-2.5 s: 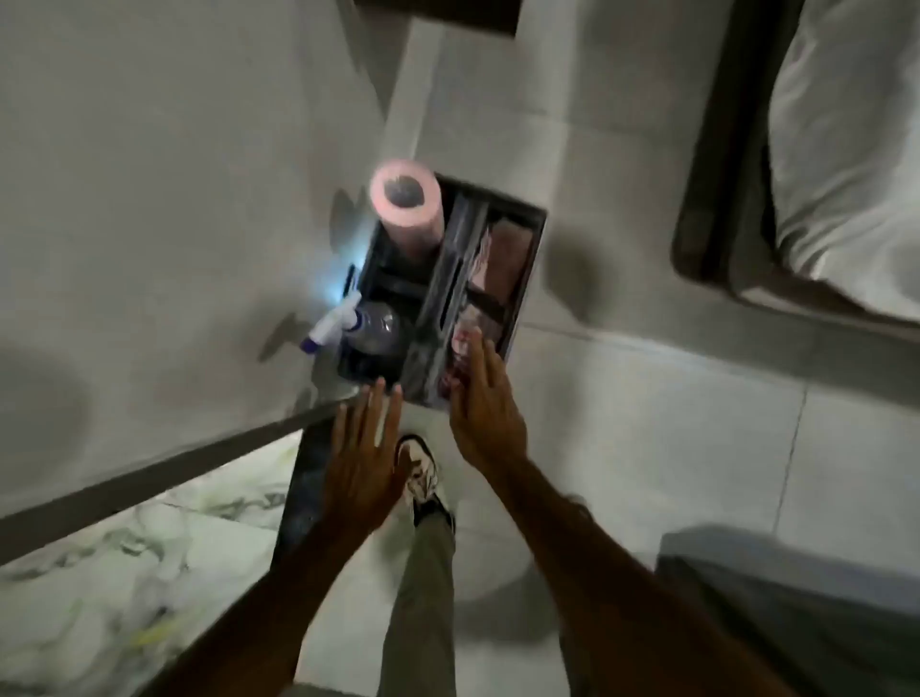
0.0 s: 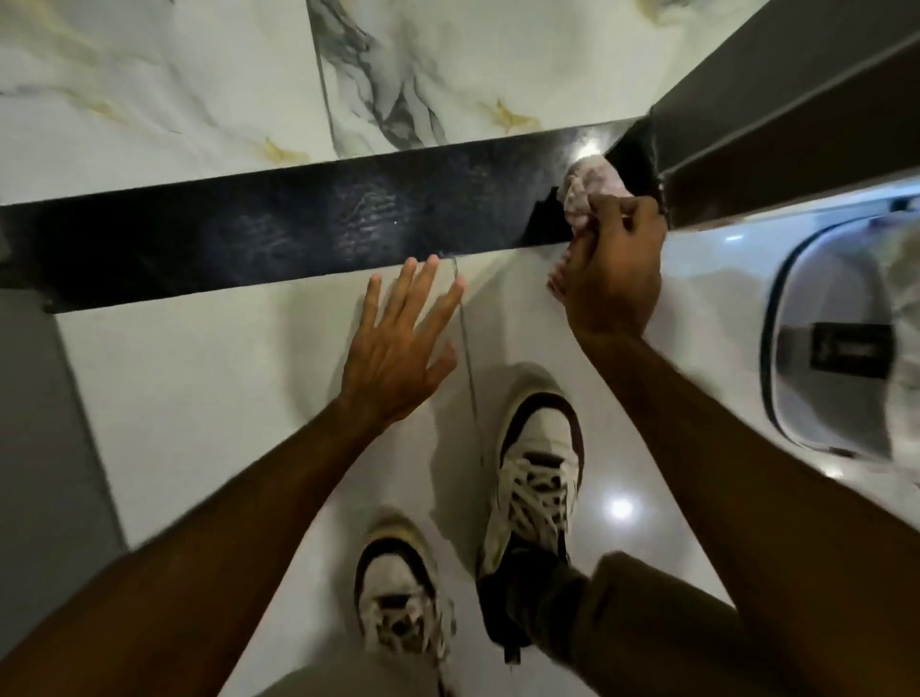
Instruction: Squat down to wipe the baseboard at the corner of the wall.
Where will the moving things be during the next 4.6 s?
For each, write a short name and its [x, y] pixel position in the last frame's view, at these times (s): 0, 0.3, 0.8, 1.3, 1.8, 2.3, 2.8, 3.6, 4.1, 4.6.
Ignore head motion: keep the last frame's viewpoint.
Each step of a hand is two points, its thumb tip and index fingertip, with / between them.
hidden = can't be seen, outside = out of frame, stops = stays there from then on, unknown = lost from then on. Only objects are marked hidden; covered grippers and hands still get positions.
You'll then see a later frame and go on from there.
pink and white striped cloth: [591, 194] [583, 165] [595, 196] [579, 211] [575, 215] [590, 211] [565, 209] [611, 196] [453, 216] [372, 223]
left hand: [454, 341]/[451, 277] [453, 328]/[457, 273] [455, 327]/[457, 272] [452, 324]/[454, 271] [449, 324]/[449, 270] [399, 362]/[395, 309] [394, 356]/[384, 302] [393, 356]/[382, 301] [376, 345]/[357, 292] [359, 346]/[330, 297]
right hand: [597, 220]/[611, 203] [564, 212]/[574, 177] [573, 230]/[593, 199] [556, 250]/[576, 206] [553, 257]/[571, 210] [566, 248]/[588, 202] [542, 247]/[563, 202] [577, 230]/[616, 191] [442, 260]/[454, 207] [371, 268]/[365, 217]

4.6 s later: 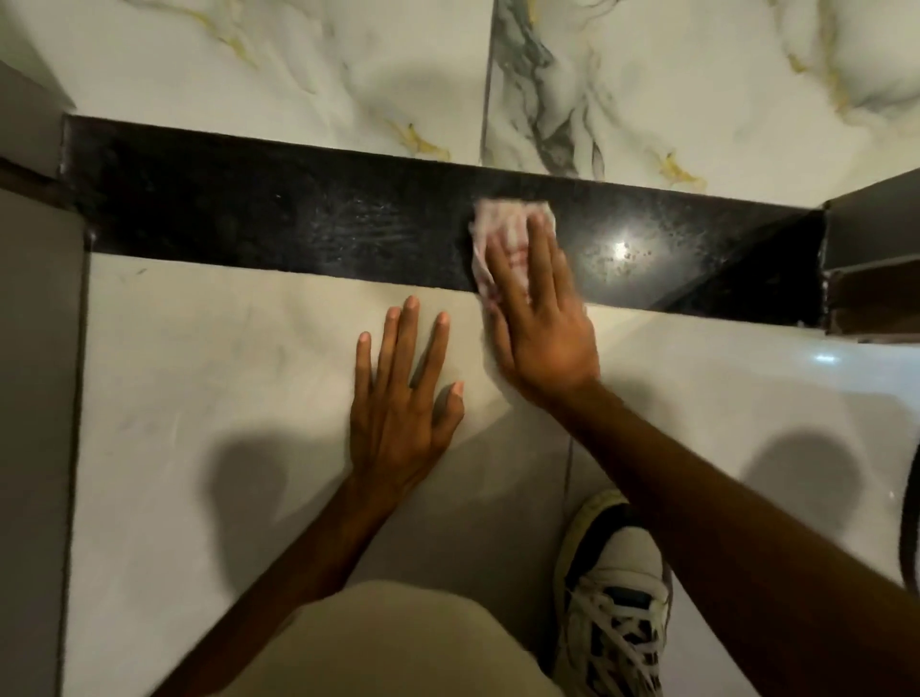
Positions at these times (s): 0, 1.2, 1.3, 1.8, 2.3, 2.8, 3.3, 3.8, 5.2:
pink and white striped cloth: [512, 244] [424, 272] [475, 228] [374, 257] [253, 252] [179, 264] [230, 273] [412, 277] [700, 209]
left hand: [451, 381]/[433, 316] [331, 406]/[293, 352] [327, 399]/[289, 346] [297, 390]/[239, 351] [285, 388]/[214, 358] [284, 391]/[212, 367] [294, 390]/[230, 359] [340, 389]/[289, 342] [526, 367]/[517, 300]
right hand: [494, 294]/[506, 236] [422, 325]/[417, 263] [455, 274]/[467, 214] [378, 313]/[364, 253] [280, 300]/[237, 246] [221, 311]/[168, 260] [275, 326]/[215, 272] [428, 342]/[404, 272] [662, 241]/[707, 188]

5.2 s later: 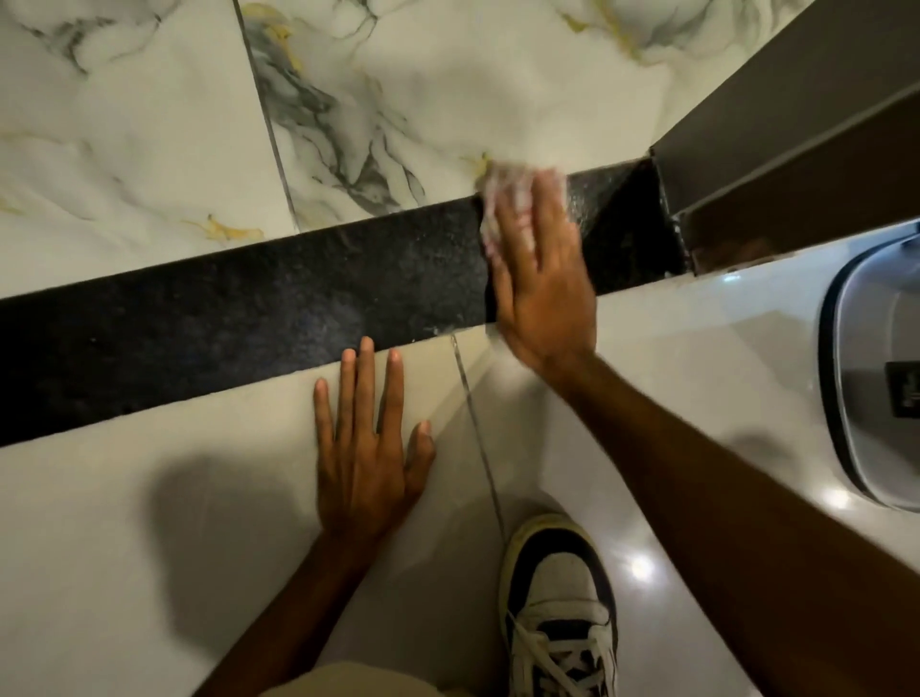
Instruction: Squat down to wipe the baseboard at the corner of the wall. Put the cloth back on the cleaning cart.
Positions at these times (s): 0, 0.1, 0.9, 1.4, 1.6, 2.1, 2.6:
pink and white striped cloth: [520, 205] [526, 269] [560, 195] outside hidden hidden outside
left hand: [415, 417]/[382, 354] [416, 418]/[383, 354] [457, 386]/[431, 320] unknown
right hand: [499, 247]/[519, 183] [515, 317]/[521, 256] [535, 241]/[560, 180] outside unknown

